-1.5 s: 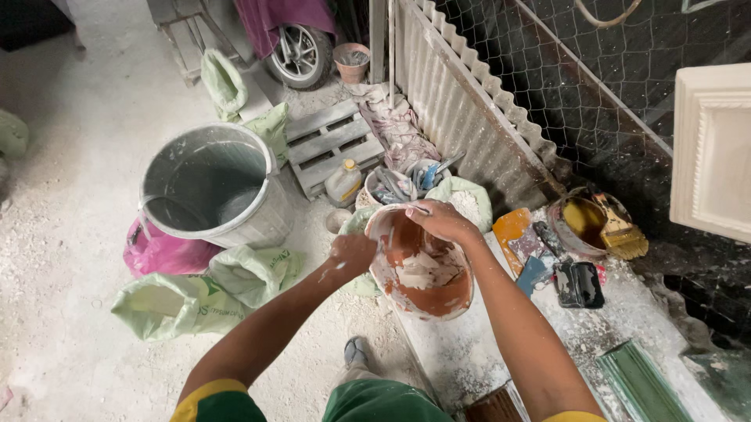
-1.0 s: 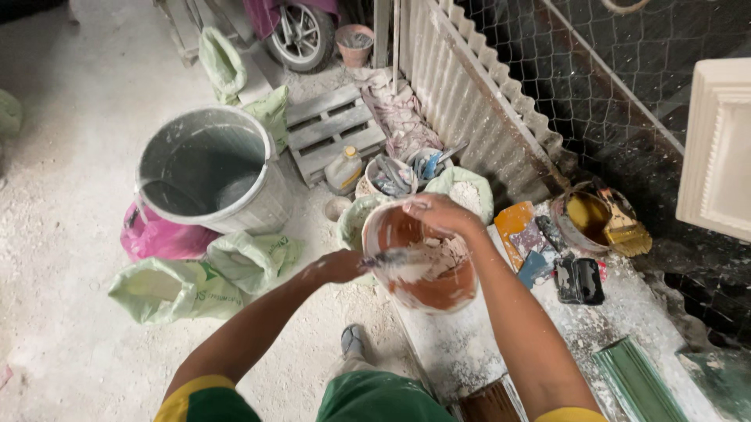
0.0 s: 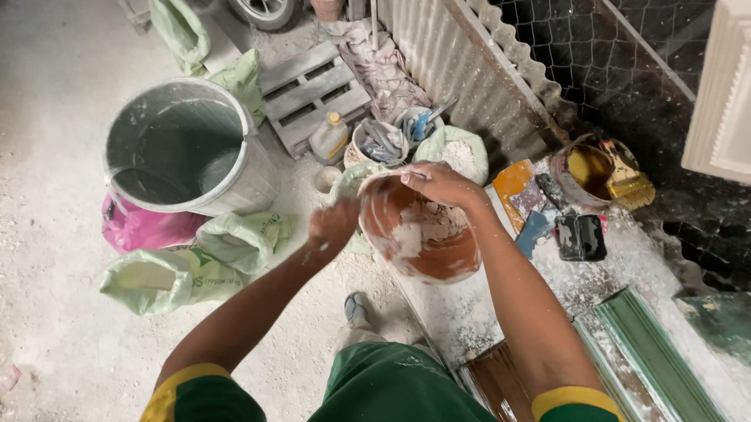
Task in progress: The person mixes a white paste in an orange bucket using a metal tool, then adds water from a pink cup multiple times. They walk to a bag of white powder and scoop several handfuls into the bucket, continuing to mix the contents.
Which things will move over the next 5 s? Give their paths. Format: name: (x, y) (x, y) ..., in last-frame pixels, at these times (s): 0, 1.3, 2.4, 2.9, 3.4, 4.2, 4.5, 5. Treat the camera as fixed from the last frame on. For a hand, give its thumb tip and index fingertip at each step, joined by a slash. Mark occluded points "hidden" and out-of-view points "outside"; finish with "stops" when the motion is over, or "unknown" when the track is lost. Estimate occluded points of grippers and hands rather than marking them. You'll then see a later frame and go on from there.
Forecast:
orange plastic bucket: (420, 227) (436, 229) (445, 235) (439, 226) (427, 225) (422, 224) (427, 220) (445, 223)
metal scraper: (373, 197) (376, 237) hidden hidden hidden (413, 228) (404, 233) (423, 178)
left hand: (356, 227)/(360, 209) (359, 271)/(357, 253) (472, 253)/(468, 244) (439, 236)/(443, 221) (398, 215)/(399, 207) (398, 224)/(398, 220) (388, 223)/(393, 219) (397, 193)/(428, 182)
right hand: (400, 178)/(399, 171) (458, 185)/(447, 180) (482, 205)/(473, 193) (471, 187)/(464, 179) (450, 186)/(447, 175) (449, 180)/(445, 173) (462, 174)/(464, 171) (491, 188)/(485, 179)

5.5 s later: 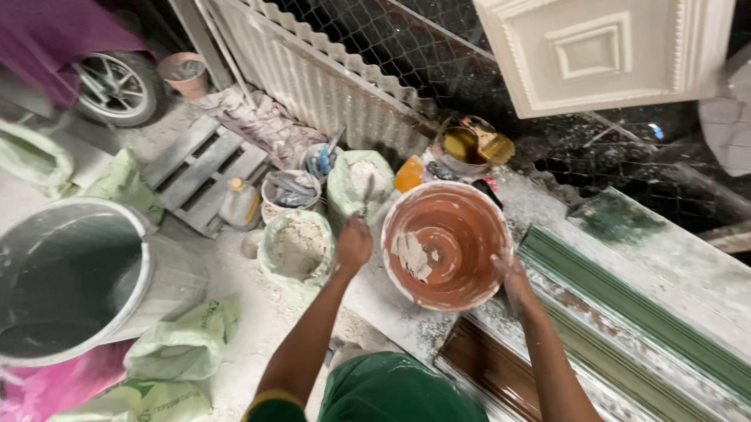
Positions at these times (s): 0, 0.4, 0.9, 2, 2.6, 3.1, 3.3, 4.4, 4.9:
orange plastic bucket: (446, 245) (470, 233) (308, 255) (338, 196) (393, 221) (395, 263) (399, 268) (400, 250) (390, 240)
wide yellow paintbrush: (492, 143) (492, 143) (492, 143) (492, 143) (492, 143) (492, 143) (492, 146) (481, 113) (380, 190)
left hand: (369, 218)/(358, 199) (400, 222)/(399, 208) (242, 298)/(264, 276) (267, 196)/(259, 183) (343, 165)/(346, 175) (475, 133)/(461, 150) (486, 130)/(472, 142) (472, 109)/(469, 95) (371, 189)/(379, 173)
right hand: (492, 252)/(491, 242) (514, 250)/(503, 236) (365, 204)/(340, 201) (391, 190)/(371, 177) (435, 224)/(432, 195) (437, 268)/(441, 261) (430, 270)/(432, 257) (433, 257)/(429, 248) (424, 278)/(429, 264)

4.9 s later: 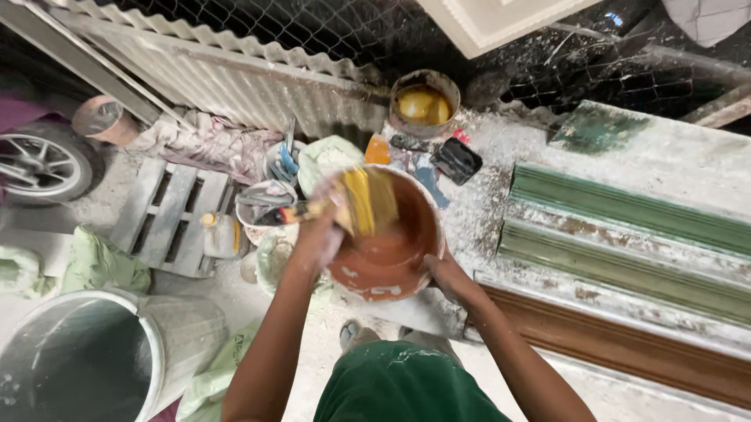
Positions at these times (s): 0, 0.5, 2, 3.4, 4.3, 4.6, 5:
orange plastic bucket: (380, 233) (368, 248) (376, 252) (373, 240) (370, 248) (374, 256) (378, 260)
wide yellow paintbrush: (350, 204) hidden (402, 292) (360, 232) (344, 224) (366, 237) (363, 231)
left hand: (342, 198)/(344, 176) (393, 268)/(394, 259) (403, 266)/(405, 265) (364, 236)/(366, 229) (342, 221)/(348, 212) (406, 257)/(405, 250) (377, 244)/(364, 243)
right hand: (427, 259)/(427, 241) (410, 302)/(421, 257) (402, 217)/(396, 202) (391, 193)/(384, 185) (389, 199)/(384, 207) (387, 211)/(382, 202) (381, 220)/(370, 207)

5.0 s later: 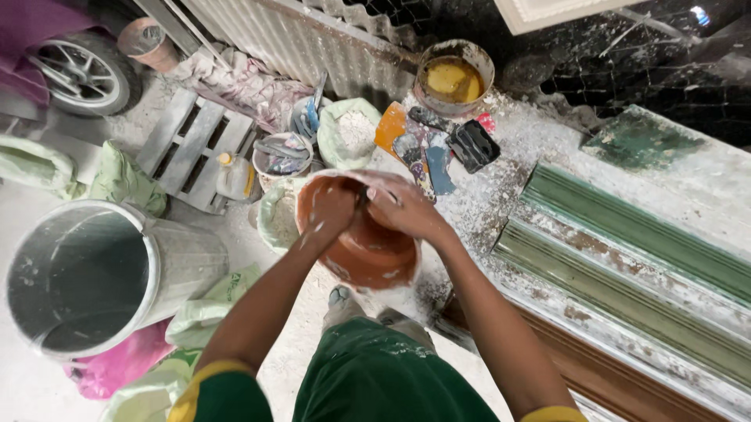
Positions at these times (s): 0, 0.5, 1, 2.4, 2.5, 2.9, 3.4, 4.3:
orange plastic bucket: (361, 230) (367, 237) (366, 222) (470, 378) (479, 399) outside outside outside
wide yellow paintbrush: (359, 199) (378, 232) (354, 215) (475, 75) (475, 75) hidden hidden hidden
left hand: (373, 215)/(361, 212) (375, 230)/(370, 218) (348, 222)/(341, 209) (459, 183)/(458, 170) (488, 257)/(491, 263) outside outside outside
right hand: (372, 190)/(366, 176) (371, 194)/(362, 182) (389, 178)/(385, 176) outside outside outside outside outside

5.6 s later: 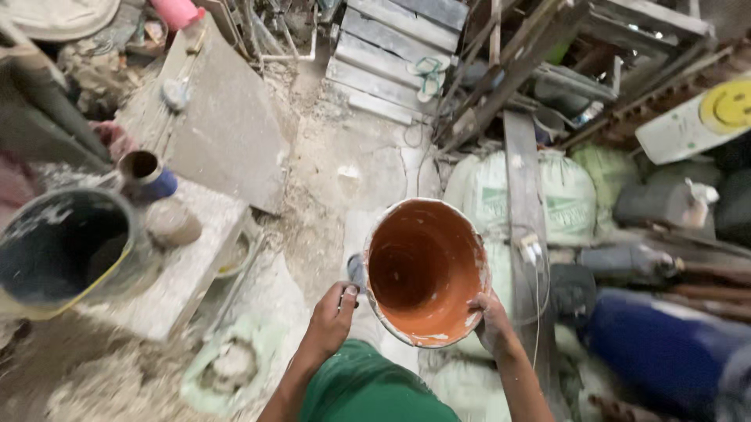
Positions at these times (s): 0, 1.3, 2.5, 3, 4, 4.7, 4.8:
orange plastic bucket: (426, 272) outside (334, 23) (312, 130) stops
pink plastic cup with handle: (175, 12) (175, 12) (175, 12) (175, 12) (175, 12) (275, 55) (273, 55)
left hand: (351, 287)/(356, 284) outside (358, 28)/(364, 37) (324, 123)/(333, 130) (223, 40)/(207, 27) (294, 55)/(294, 62) (291, 54)/(294, 61)
right hand: (473, 304)/(467, 286) outside (309, 9)/(302, 20) (312, 76)/(305, 86) (287, 30)/(280, 34) (272, 30)/(268, 32) (272, 30)/(267, 32)

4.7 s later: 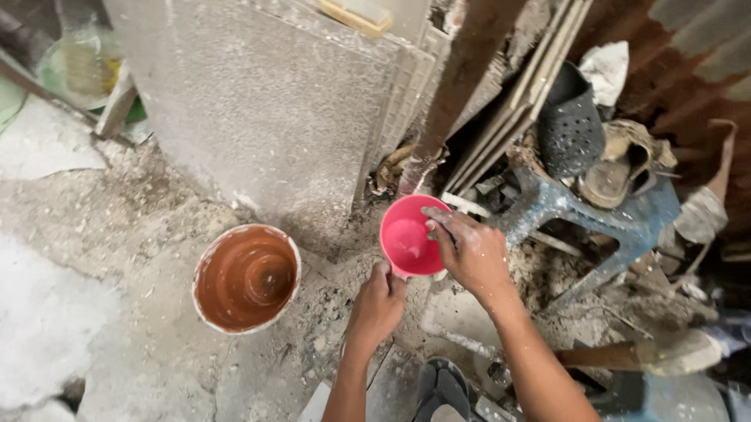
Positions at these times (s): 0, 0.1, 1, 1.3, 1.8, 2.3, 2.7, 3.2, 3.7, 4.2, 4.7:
left hand: (395, 274)/(390, 273) (396, 267)/(390, 273) (391, 261)/(385, 276) (392, 259)/(386, 273) (392, 258)/(387, 272) (391, 257)/(383, 273) (389, 257)/(388, 274) (388, 262)/(386, 281) (388, 261)/(383, 280) (384, 259)/(380, 279) (382, 259)/(380, 275)
right hand: (433, 224)/(429, 213) (431, 224)/(428, 212) (434, 226)/(435, 217) (434, 227)/(439, 219) (436, 227)/(442, 217) (436, 227)/(442, 220) (435, 227)/(442, 220) (435, 227)/(442, 220) (435, 226)/(443, 219) (437, 226)/(444, 220) (464, 229)/(449, 215)

